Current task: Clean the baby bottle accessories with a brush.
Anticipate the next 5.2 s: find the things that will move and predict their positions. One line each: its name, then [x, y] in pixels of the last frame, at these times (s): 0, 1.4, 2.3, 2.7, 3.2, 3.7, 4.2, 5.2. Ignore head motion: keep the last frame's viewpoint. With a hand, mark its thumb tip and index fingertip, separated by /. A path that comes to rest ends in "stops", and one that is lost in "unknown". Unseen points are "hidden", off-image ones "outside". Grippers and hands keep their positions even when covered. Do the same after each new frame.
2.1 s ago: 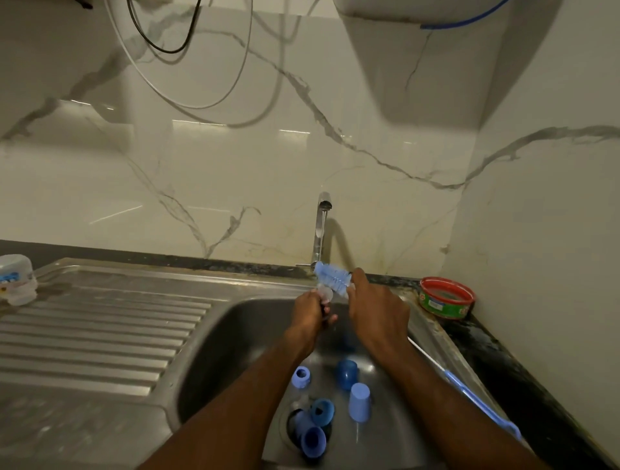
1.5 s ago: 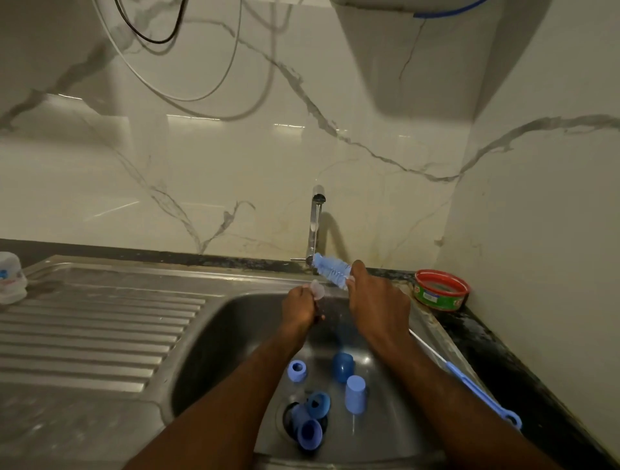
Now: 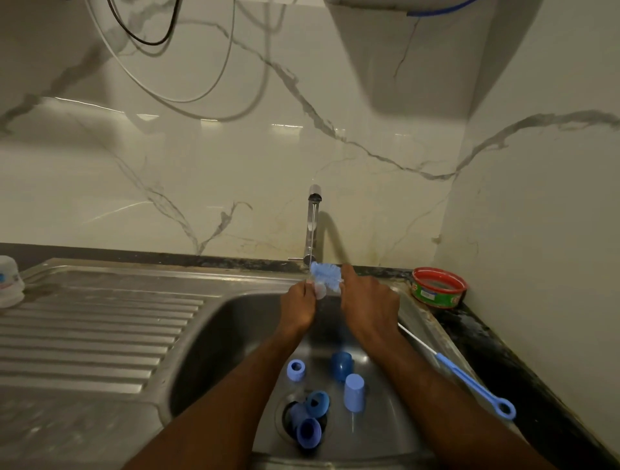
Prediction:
clear silicone bottle nipple: [319, 289] [302, 283] [323, 284] [316, 287] [311, 284] [306, 279] [299, 279] [306, 282]
left hand: [312, 282]/[320, 289] [300, 280]/[307, 291] [329, 287]/[329, 283] [319, 286]/[322, 291] [310, 281]/[309, 283] [308, 279]/[310, 283] [300, 276]/[306, 283] [304, 283]/[308, 285]

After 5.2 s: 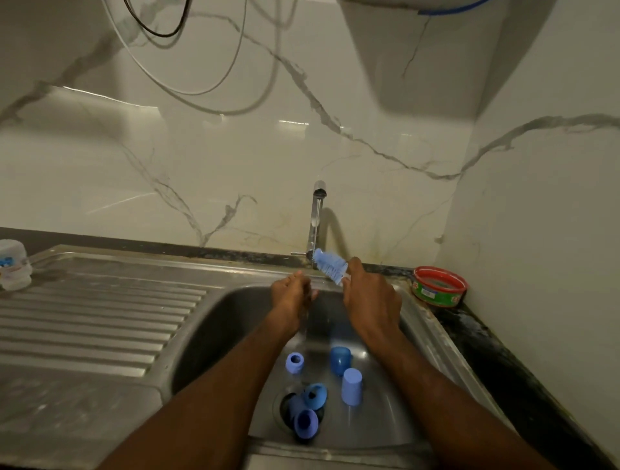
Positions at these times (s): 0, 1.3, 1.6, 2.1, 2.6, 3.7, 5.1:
blue bottle brush: [334, 266] [328, 273] [346, 264] [335, 271] [321, 272] [333, 264] [355, 261]
clear silicone bottle nipple: [308, 276] [310, 276] [315, 278] [322, 279] [304, 275] [311, 270] [317, 280]
left hand: [306, 277]/[310, 279] [309, 275]/[315, 277] [309, 274]/[321, 280] [323, 280]/[325, 279] [309, 275]/[312, 271] [312, 274]/[300, 270] [316, 269]/[319, 264]
right hand: [343, 283]/[353, 266] [336, 291]/[347, 271] [354, 282]/[363, 265] [344, 288]/[355, 269] [335, 290]/[340, 273] [339, 278]/[354, 266] [360, 282]/[373, 262]

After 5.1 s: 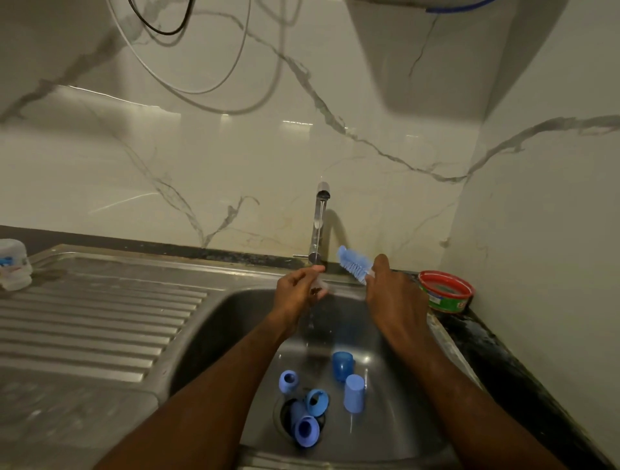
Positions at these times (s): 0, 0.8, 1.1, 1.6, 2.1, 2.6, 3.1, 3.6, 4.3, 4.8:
blue bottle brush: [358, 266] [340, 286] [354, 279] [337, 286] [334, 297] [328, 304] [330, 315] [340, 305] [333, 306] [343, 309]
clear silicone bottle nipple: [320, 284] [308, 289] [317, 290] [310, 292] [307, 299] hidden hidden hidden hidden hidden
left hand: [319, 273]/[322, 268] [314, 292]/[310, 285] [325, 296]/[318, 288] [316, 296]/[310, 291] [314, 300]/[317, 289] [314, 308]/[316, 294] [311, 312]/[313, 304] [320, 312]/[326, 297] [318, 309]/[322, 296] [326, 302]/[329, 287]
right hand: [364, 287]/[377, 266] [349, 290]/[358, 273] [361, 284]/[374, 272] [345, 292]/[353, 275] [345, 298]/[353, 297] [341, 315]/[350, 302] [344, 332]/[339, 301] [342, 308]/[351, 286] [343, 326]/[343, 299] [349, 308]/[359, 314]

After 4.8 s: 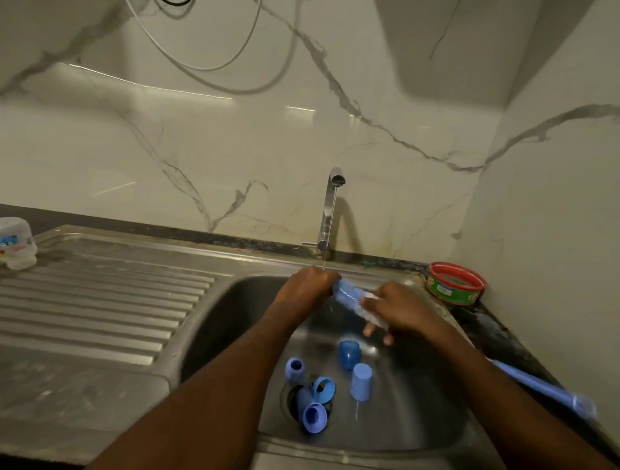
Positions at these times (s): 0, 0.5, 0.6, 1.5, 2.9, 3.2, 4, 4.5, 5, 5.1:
blue bottle brush: [354, 298] [349, 291] [353, 292] [334, 299] [365, 308] [359, 312] [358, 313] [348, 315] [339, 280] [340, 249]
clear silicone bottle nipple: hidden hidden hidden hidden [315, 296] [314, 298] [318, 296] [312, 307] [308, 257] [305, 241]
left hand: [336, 290]/[339, 276] [327, 289]/[330, 275] [330, 289]/[334, 275] [317, 294]/[320, 286] [316, 299]/[317, 277] [317, 297]/[315, 280] [319, 295]/[313, 275] [315, 311]/[309, 297] [311, 261]/[297, 251] [306, 250]/[291, 237]
right hand: [361, 297]/[370, 303] [355, 297]/[357, 309] [363, 298]/[364, 305] [348, 311]/[342, 280] [375, 310]/[381, 306] [367, 313]/[381, 312] [367, 314]/[380, 308] [360, 315]/[371, 311] [356, 291]/[363, 284] [354, 270]/[362, 261]

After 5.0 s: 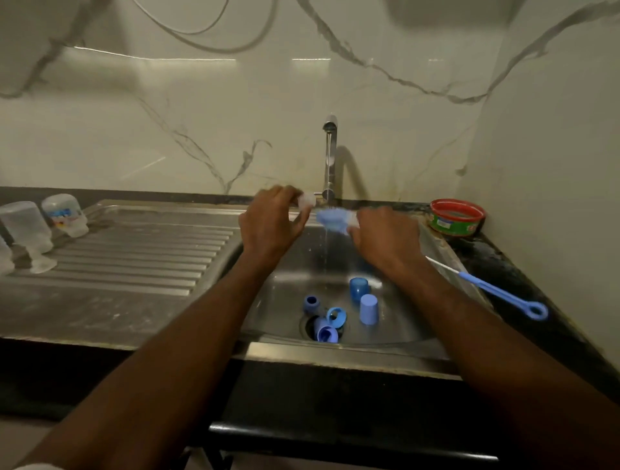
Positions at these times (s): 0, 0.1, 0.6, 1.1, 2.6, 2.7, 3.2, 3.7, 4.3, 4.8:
blue bottle brush: [338, 220] [335, 191] [334, 222] [318, 237] [143, 223] [167, 220] [323, 243] [342, 270] stops
clear silicone bottle nipple: [306, 201] [302, 185] [298, 237] [273, 247] hidden hidden [68, 250] stops
left hand: [310, 205]/[297, 197] [303, 195]/[289, 184] [300, 238]/[287, 232] [274, 243]/[262, 236] [112, 222]/[107, 213] [142, 221]/[138, 212] [299, 253]/[294, 246] [314, 313]/[327, 299] [336, 226]/[332, 224] [335, 235]/[333, 223]
right hand: [353, 228]/[360, 223] [349, 209]/[357, 200] [353, 236]/[357, 233] [336, 239]/[341, 244] [155, 222]/[168, 222] [184, 222]/[192, 219] [326, 242]/[339, 254] [359, 277]/[364, 278] [365, 269]/[369, 267] [359, 270]/[365, 273]

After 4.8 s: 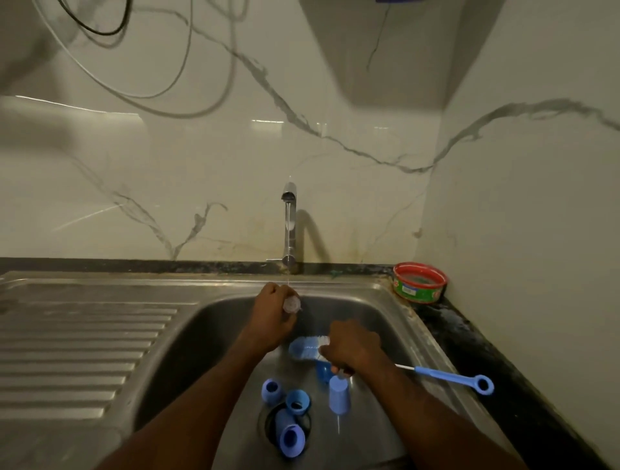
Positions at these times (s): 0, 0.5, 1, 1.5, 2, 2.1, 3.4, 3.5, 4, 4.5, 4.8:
blue bottle brush: [312, 348] [311, 349] [317, 303] [309, 278] [314, 277] [314, 269] [297, 272] [313, 260] [313, 260] [316, 266] [300, 282]
clear silicone bottle nipple: [292, 304] [284, 299] [283, 299] [293, 288] [294, 287] [291, 285] [293, 287] [294, 281] [292, 283] [287, 286] [288, 287]
left hand: [298, 309]/[295, 296] [289, 299]/[283, 285] [278, 292]/[279, 298] [300, 288]/[300, 290] [291, 286]/[291, 292] [285, 284]/[286, 292] [292, 287]/[303, 290] [292, 286]/[300, 290] [290, 288]/[297, 292] [284, 290]/[291, 296] [289, 290]/[297, 294]
right hand: [326, 350]/[332, 352] [326, 351]/[332, 348] [330, 311]/[341, 305] [323, 302]/[332, 285] [329, 298]/[334, 286] [329, 293]/[335, 282] [311, 293]/[320, 277] [327, 280]/[335, 265] [330, 280]/[337, 266] [330, 287]/[338, 271] [318, 300]/[321, 287]

